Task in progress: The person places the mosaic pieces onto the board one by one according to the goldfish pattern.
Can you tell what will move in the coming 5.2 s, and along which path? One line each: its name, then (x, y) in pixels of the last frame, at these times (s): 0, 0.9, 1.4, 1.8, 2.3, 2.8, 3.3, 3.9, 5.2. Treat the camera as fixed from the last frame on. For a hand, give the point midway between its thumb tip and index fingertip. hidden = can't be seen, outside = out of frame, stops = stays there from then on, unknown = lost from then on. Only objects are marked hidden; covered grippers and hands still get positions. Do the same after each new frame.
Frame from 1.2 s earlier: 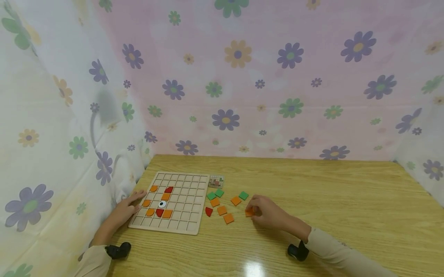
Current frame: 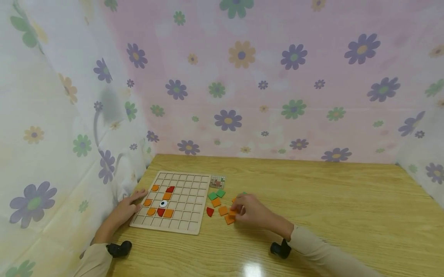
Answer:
orange square tile: (233, 213) (204, 212) (188, 213) (180, 213) stops
orange square tile: (230, 219) (230, 219) (230, 219) (230, 219) (230, 219) hidden hidden (231, 218) (206, 215)
right hand: (237, 215) (207, 214) (191, 216) (182, 216) (183, 219) (189, 216) (214, 219) (230, 223) (208, 217)

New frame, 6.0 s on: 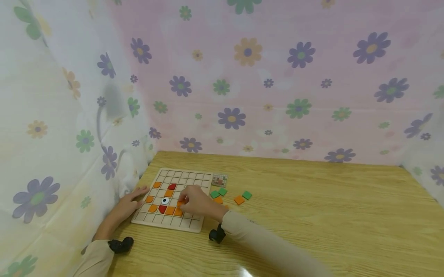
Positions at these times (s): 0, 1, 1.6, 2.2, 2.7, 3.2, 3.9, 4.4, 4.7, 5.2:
orange square tile: (225, 206) (225, 206) hidden hidden (228, 211) (230, 218) (213, 214) (193, 207) (185, 205) (181, 204)
right hand: (183, 207) (176, 205) (194, 204) (217, 210) (228, 217) (234, 222) (216, 216) (194, 210) (187, 208) (183, 206)

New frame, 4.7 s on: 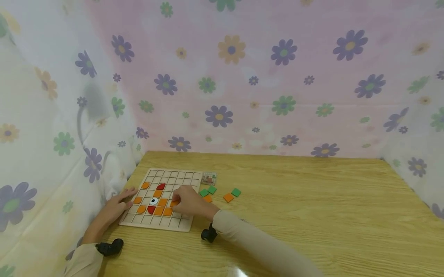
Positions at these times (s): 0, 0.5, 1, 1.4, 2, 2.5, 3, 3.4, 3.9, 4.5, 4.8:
orange square tile: (207, 199) (207, 199) (207, 199) (207, 199) (209, 199) (210, 199) (211, 203) (204, 203) (189, 198) (175, 195) (169, 195)
right hand: (176, 207) (172, 206) (174, 205) (179, 206) (198, 204) (211, 204) (213, 205) (208, 203) (191, 200) (177, 198) (171, 198)

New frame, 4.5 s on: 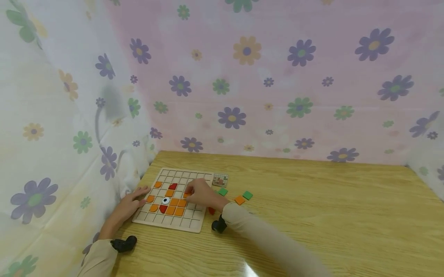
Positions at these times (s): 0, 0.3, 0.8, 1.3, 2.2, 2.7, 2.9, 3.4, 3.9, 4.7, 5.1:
orange square tile: (187, 195) (181, 195) (176, 194) stops
orange square tile: (239, 200) (239, 200) (239, 200) (239, 200) (239, 200) (239, 200) (239, 200) (241, 204) (239, 205) (224, 202) (213, 199)
right hand: (188, 198) (183, 198) (180, 198) (180, 197) (207, 202) (230, 207) (237, 207) (242, 207) (241, 208) (227, 202) (215, 200)

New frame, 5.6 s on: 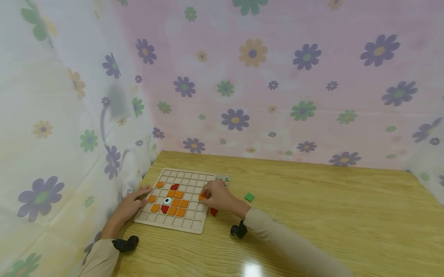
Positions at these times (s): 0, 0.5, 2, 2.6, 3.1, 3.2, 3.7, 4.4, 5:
orange square tile: (203, 198) (190, 196) stops
red quarter-circle tile: (214, 212) (214, 212) (214, 212) (214, 211) (217, 217) (218, 220) (219, 225) (217, 225) (215, 228)
right hand: (205, 200) (192, 199) (203, 200) (217, 214) (219, 219) (220, 219) (223, 227) (219, 230) (216, 233)

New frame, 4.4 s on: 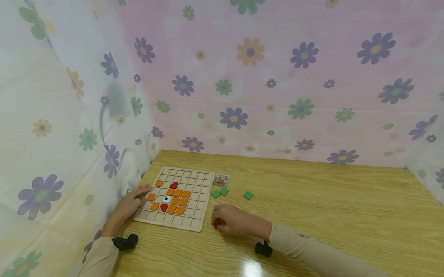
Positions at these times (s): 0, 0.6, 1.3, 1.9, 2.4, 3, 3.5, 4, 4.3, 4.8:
red quarter-circle tile: (216, 223) (214, 226) (212, 225) (203, 220) (191, 213) stops
right hand: (218, 228) (215, 231) (215, 229) (206, 223) (193, 216) (192, 214) (190, 214) (191, 213) (191, 212) (200, 210)

